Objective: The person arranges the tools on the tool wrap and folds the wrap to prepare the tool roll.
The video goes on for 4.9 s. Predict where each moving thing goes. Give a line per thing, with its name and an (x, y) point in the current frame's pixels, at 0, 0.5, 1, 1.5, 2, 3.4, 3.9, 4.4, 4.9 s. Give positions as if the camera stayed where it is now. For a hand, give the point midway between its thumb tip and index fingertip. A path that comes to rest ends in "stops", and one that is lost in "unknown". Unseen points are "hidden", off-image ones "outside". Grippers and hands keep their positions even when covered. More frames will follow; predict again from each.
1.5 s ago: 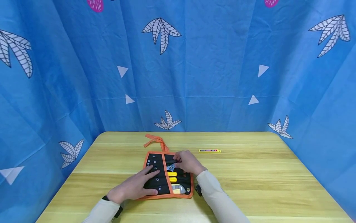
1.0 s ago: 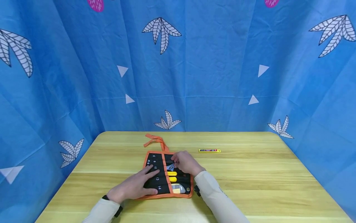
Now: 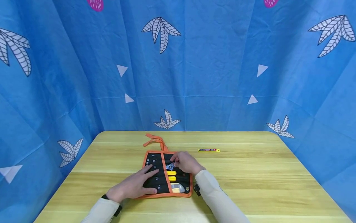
slim yellow blade case: (209, 150) (209, 150) (209, 150) (209, 150) (206, 149) (208, 151) (203, 151) (191, 151) (180, 153)
right hand: (174, 162) (173, 162) (175, 162) (191, 156) (206, 149) (214, 153) (209, 152) (198, 153) (188, 154)

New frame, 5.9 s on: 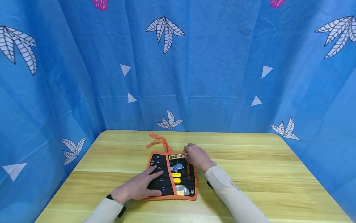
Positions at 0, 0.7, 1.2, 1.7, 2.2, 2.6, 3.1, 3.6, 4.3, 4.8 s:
right hand: (186, 156) (185, 159) (183, 158) (188, 160) (186, 158) (185, 158) (183, 158) (181, 158) (179, 158) (177, 160)

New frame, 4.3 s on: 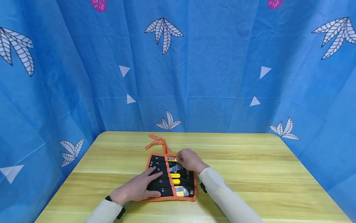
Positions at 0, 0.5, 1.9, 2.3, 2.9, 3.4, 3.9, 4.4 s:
black tool wrap with orange trim: (171, 178) hidden (171, 177) (171, 178) (180, 181) (189, 185) stops
silver adjustable wrench: (175, 168) (175, 168) (175, 168) (176, 168) (185, 171) (195, 179) stops
slim yellow blade case: (172, 159) (171, 159) (171, 159) (171, 159) (179, 162) (188, 169) stops
right hand: (179, 159) (177, 161) (182, 167) (184, 187) (194, 198) (206, 203) (205, 193) (204, 192)

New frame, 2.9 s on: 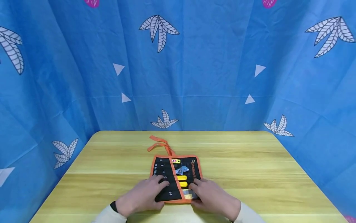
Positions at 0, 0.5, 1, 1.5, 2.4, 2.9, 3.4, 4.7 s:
black tool wrap with orange trim: (176, 180) (186, 183) (187, 182) (186, 181) (186, 181) (186, 181) (186, 181) (187, 187)
silver adjustable wrench: (182, 170) (191, 177) (193, 179) (193, 179) (192, 178) (193, 179) (193, 179) hidden
slim yellow blade case: (176, 161) (185, 167) (186, 169) (186, 168) (186, 169) (186, 170) (186, 171) (187, 180)
left hand: (170, 194) (174, 203) (172, 195) (174, 190) stops
right hand: (191, 196) (202, 201) (202, 191) (201, 190) (202, 191) (203, 192) (204, 190) (204, 185)

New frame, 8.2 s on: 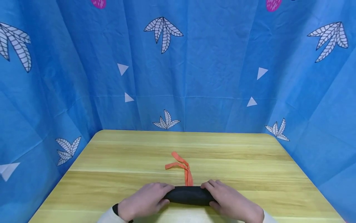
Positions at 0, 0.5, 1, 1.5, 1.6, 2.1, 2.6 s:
black tool wrap with orange trim: (189, 195) (190, 194) (190, 192) (190, 193) (190, 192) (191, 188) (191, 187)
left hand: (175, 195) (176, 190) (174, 189) (175, 191) (174, 189) (173, 187) (173, 191)
right hand: (205, 195) (206, 192) (207, 194) (206, 186) (207, 183) (209, 183) (206, 189)

